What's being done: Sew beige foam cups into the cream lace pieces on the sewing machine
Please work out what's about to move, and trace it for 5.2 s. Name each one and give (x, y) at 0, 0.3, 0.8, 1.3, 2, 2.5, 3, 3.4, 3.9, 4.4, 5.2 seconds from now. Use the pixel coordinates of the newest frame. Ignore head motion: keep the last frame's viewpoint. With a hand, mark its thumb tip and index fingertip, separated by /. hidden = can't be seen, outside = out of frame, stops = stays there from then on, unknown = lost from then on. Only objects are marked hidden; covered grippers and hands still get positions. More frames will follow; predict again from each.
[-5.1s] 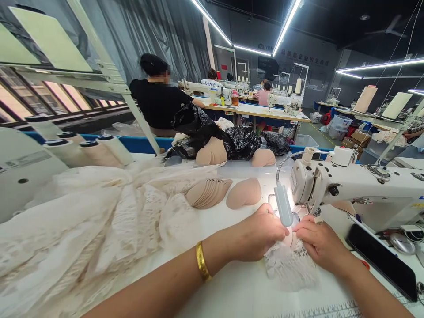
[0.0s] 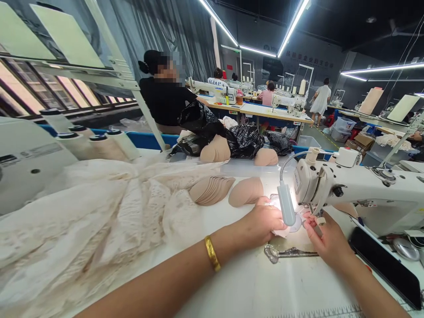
cream lace piece: (291, 225) (292, 224) (288, 220) (285, 212) (273, 200) stops
cream lace piece: (183, 219) (183, 219) (183, 219) (183, 219) (210, 280) (233, 267) (248, 303) (244, 309) (251, 309) (248, 284) (244, 300)
beige foam cup: hidden hidden hidden hidden hidden hidden hidden hidden (189, 200) (198, 199) (253, 278)
left hand: (271, 228)/(280, 235) (279, 230)/(279, 234) (286, 245)/(276, 248) (285, 227)/(280, 229) (200, 263)/(201, 250) (226, 251)/(219, 263) (257, 266)/(244, 272) (248, 265)/(240, 272) (253, 261)/(237, 264) (214, 184)/(210, 183) (260, 278)/(271, 244)
right hand: (309, 223)/(304, 222) (308, 224)/(303, 222) (304, 241)/(296, 247) (303, 234)/(294, 236) (293, 254)/(287, 258) (263, 268)/(268, 232) (263, 268)/(272, 271) (269, 288)/(271, 275) (277, 245)/(278, 261) (271, 245)/(272, 257) (265, 266)/(263, 263)

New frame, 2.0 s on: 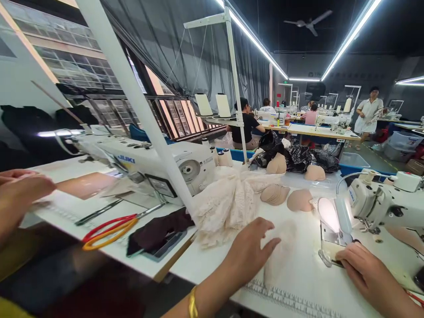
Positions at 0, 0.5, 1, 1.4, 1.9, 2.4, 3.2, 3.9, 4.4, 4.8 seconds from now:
cream lace piece: (281, 254) (299, 248) (314, 274) (312, 274) (313, 283) (306, 269) (308, 274) (308, 230) (311, 239) (312, 240)
beige foam cup: hidden hidden hidden hidden (273, 194) (273, 195) (321, 253) (327, 242) (331, 239) (333, 240)
left hand: (276, 239)/(274, 231) (299, 232)/(292, 241) (321, 248)/(307, 254) (316, 243)/(306, 251) (314, 248)/(300, 248) (279, 187)/(276, 186) (321, 262)/(326, 241) (316, 255)/(313, 258) (326, 245)/(321, 253) (327, 245)/(325, 251)
right hand: (343, 261)/(337, 265) (320, 258)/(320, 234) (325, 252)/(328, 262) (331, 265)/(328, 264) (333, 242)/(331, 259) (325, 244)/(324, 257) (322, 256)/(319, 255) (337, 250)/(329, 256) (349, 251)/(336, 254) (350, 252)/(335, 254)

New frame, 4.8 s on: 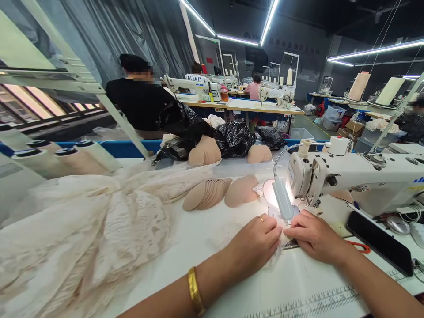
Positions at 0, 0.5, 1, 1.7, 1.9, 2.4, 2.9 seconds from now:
cream lace piece: (258, 238) (263, 231) (271, 225) (274, 227) (276, 226) (259, 228) (272, 289)
beige foam cup: (279, 233) (282, 229) (285, 223) (285, 220) (286, 219) (273, 237) outside
left hand: (276, 236)/(275, 242) (278, 232)/(275, 241) (280, 226)/(279, 235) (280, 222)/(277, 228) (280, 218)/(275, 224) (280, 278)/(289, 267) (261, 277)/(268, 258)
right hand: (299, 232)/(286, 240) (297, 230)/(286, 235) (297, 225)/(292, 231) (299, 224)/(295, 231) (299, 223)/(293, 228) (284, 235)/(282, 216) (291, 304)/(290, 257)

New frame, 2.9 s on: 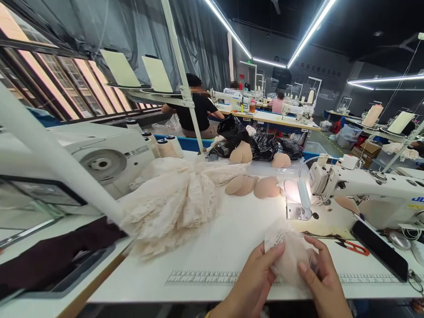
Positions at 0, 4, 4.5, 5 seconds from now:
cream lace piece: (289, 254) (302, 231) (304, 227) (305, 224)
left hand: (285, 239)/(287, 234) (289, 218)/(288, 225) unknown
right hand: (302, 266)/(302, 241) (314, 227)/(303, 229) (320, 222)/(309, 220) (320, 219)/(311, 217)

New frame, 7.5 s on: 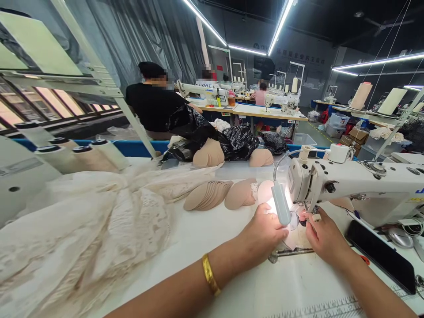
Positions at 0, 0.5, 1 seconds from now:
left hand: (272, 234)/(276, 241) (283, 244)/(282, 249) (279, 230)/(275, 239)
right hand: (312, 224)/(300, 220) (308, 239)/(301, 246) (305, 235)/(292, 235)

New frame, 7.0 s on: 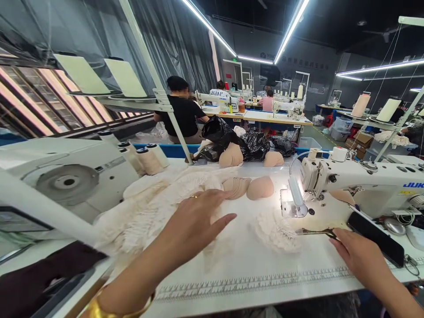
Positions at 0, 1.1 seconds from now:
cream lace piece: (276, 231) (280, 250)
red-handled scissors: (331, 234) (363, 248)
left hand: (242, 220)/(243, 207) (248, 197)/(245, 199)
right hand: (327, 240)/(326, 240) (291, 216)/(291, 227)

